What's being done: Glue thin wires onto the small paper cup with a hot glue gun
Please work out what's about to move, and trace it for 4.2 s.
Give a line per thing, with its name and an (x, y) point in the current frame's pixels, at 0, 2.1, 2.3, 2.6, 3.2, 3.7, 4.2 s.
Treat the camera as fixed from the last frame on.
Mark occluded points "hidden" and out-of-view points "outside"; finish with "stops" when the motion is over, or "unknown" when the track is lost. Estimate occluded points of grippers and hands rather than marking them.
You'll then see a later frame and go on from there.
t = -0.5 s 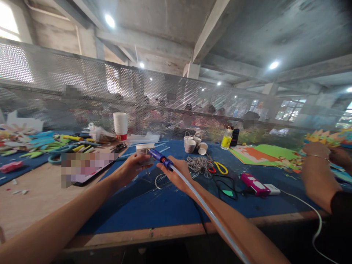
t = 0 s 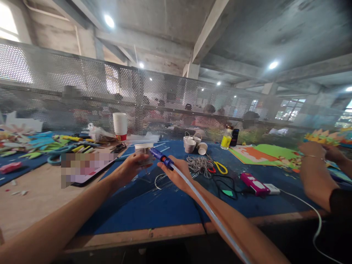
small paper cup with grey wrapping: (142, 151) (143, 153) (143, 152) (143, 152) (144, 154) (147, 155) (148, 157)
blue hot glue gun: (163, 159) (166, 157) (167, 156) (168, 156) (172, 158) (170, 163) (171, 167)

